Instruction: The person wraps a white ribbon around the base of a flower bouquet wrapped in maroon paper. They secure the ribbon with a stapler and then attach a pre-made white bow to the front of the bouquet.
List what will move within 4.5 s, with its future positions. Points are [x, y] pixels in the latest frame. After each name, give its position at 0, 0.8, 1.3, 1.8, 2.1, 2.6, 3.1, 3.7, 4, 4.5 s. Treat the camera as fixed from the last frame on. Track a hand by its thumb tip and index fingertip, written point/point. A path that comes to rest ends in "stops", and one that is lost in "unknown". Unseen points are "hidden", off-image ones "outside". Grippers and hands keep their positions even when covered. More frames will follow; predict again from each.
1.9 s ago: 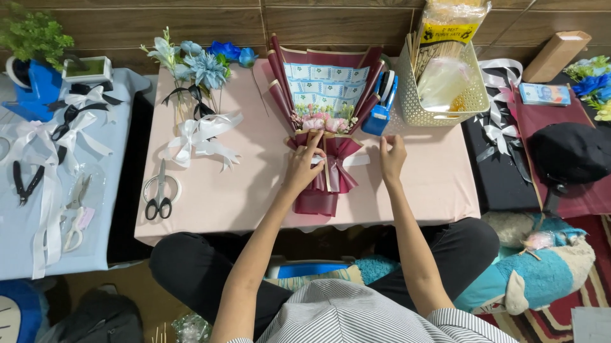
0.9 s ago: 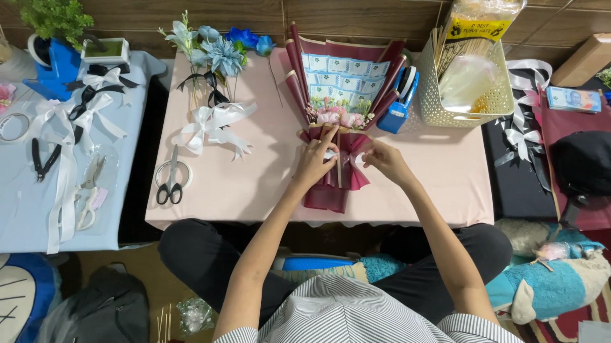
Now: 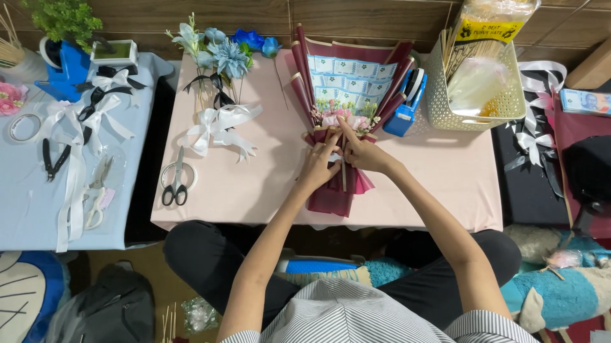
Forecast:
white ribbon strip: [336, 157] [335, 157] [335, 158] [334, 158] [335, 159] [337, 161] [342, 163] [346, 161] [353, 162] [369, 164]
left hand: [338, 161]/[342, 130] [338, 161]/[341, 132] [338, 162]/[341, 132] [339, 162]/[339, 131] [337, 163]/[338, 131] [339, 164]/[342, 135] [339, 165]/[346, 139] [343, 165]/[347, 157] [343, 169]/[349, 162] [347, 169]/[346, 164]
right hand: [349, 160]/[337, 119] [346, 160]/[337, 118] [342, 161]/[338, 118] [342, 159]/[337, 118] [341, 159]/[336, 117] [342, 161]/[339, 117] [361, 168]/[348, 161] [365, 171]/[352, 163] [378, 170]/[362, 156] [392, 165]/[395, 165]

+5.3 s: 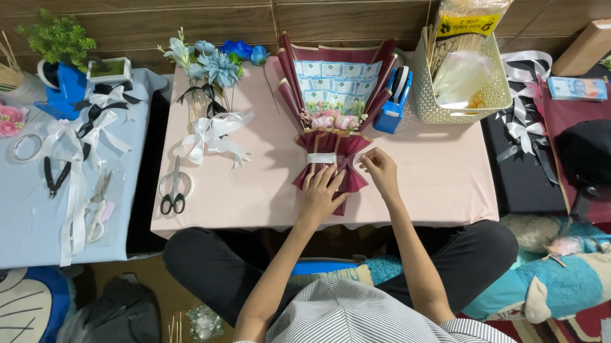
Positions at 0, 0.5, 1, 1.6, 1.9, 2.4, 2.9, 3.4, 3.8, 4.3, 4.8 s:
left hand: [350, 193]/[344, 172] [351, 195]/[343, 173] [351, 196]/[343, 177] [328, 166]/[327, 154] [332, 160]/[328, 144] [330, 159]/[324, 141] [326, 164]/[310, 137] [326, 165]/[308, 136] [325, 164]/[305, 134] stops
right hand: [359, 158]/[362, 159] [347, 157]/[347, 156] [334, 161]/[337, 160] [347, 160]/[335, 159] [351, 160]/[338, 159] [345, 157]/[341, 152] [337, 155]/[338, 154] [332, 157]/[336, 159] [331, 156]/[333, 158] [330, 156]/[331, 157] [330, 154]/[331, 152]

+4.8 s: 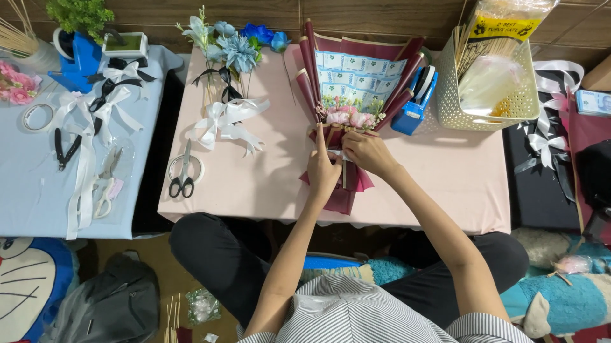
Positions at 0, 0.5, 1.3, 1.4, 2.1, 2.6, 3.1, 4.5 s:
left hand: [340, 159]/[320, 125] [338, 159]/[322, 124] [340, 158]/[325, 123] [340, 157]/[326, 122] [344, 157]/[340, 126] [331, 158]/[324, 130] [331, 164]/[346, 147] [342, 157]/[345, 124]

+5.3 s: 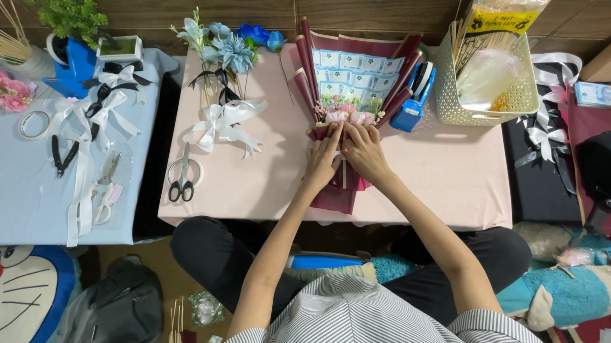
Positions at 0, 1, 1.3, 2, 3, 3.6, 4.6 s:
right hand: [341, 150]/[347, 144] [356, 148]/[345, 148] [364, 143]/[346, 140] [411, 155]/[400, 144] [374, 173]/[359, 157] stops

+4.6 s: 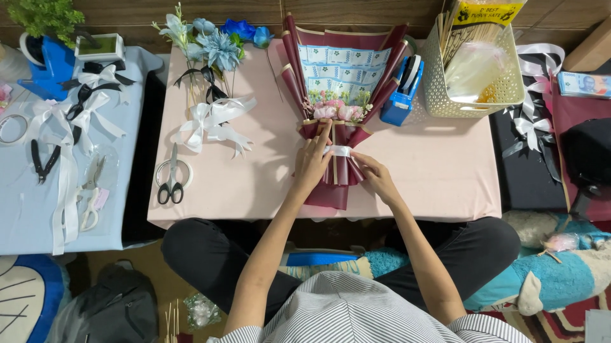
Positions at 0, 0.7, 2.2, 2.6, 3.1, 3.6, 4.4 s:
right hand: [364, 170]/[349, 153] [348, 167]/[336, 151] [345, 161]/[335, 155] [351, 156]/[333, 154] [349, 157]/[334, 154] [349, 160]/[335, 145] [432, 108]/[429, 102]

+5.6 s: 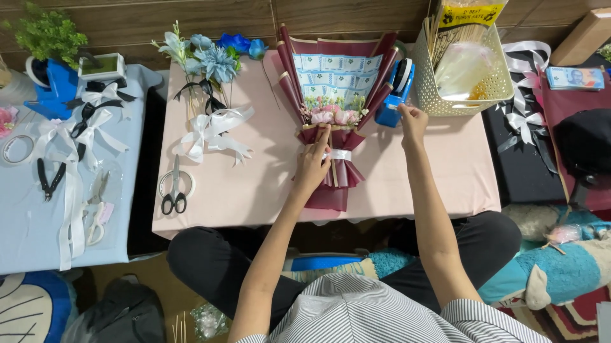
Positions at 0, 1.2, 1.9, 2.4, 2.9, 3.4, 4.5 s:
white ribbon strip: [339, 154] [339, 156] [338, 155] [325, 153] [324, 154] [323, 155] [324, 160]
right hand: [399, 106]/[399, 111] [396, 114]/[398, 118] [359, 146]/[357, 144] [330, 157]/[326, 137] [331, 155]/[329, 141] [329, 153]/[330, 139] [329, 150]/[325, 140]

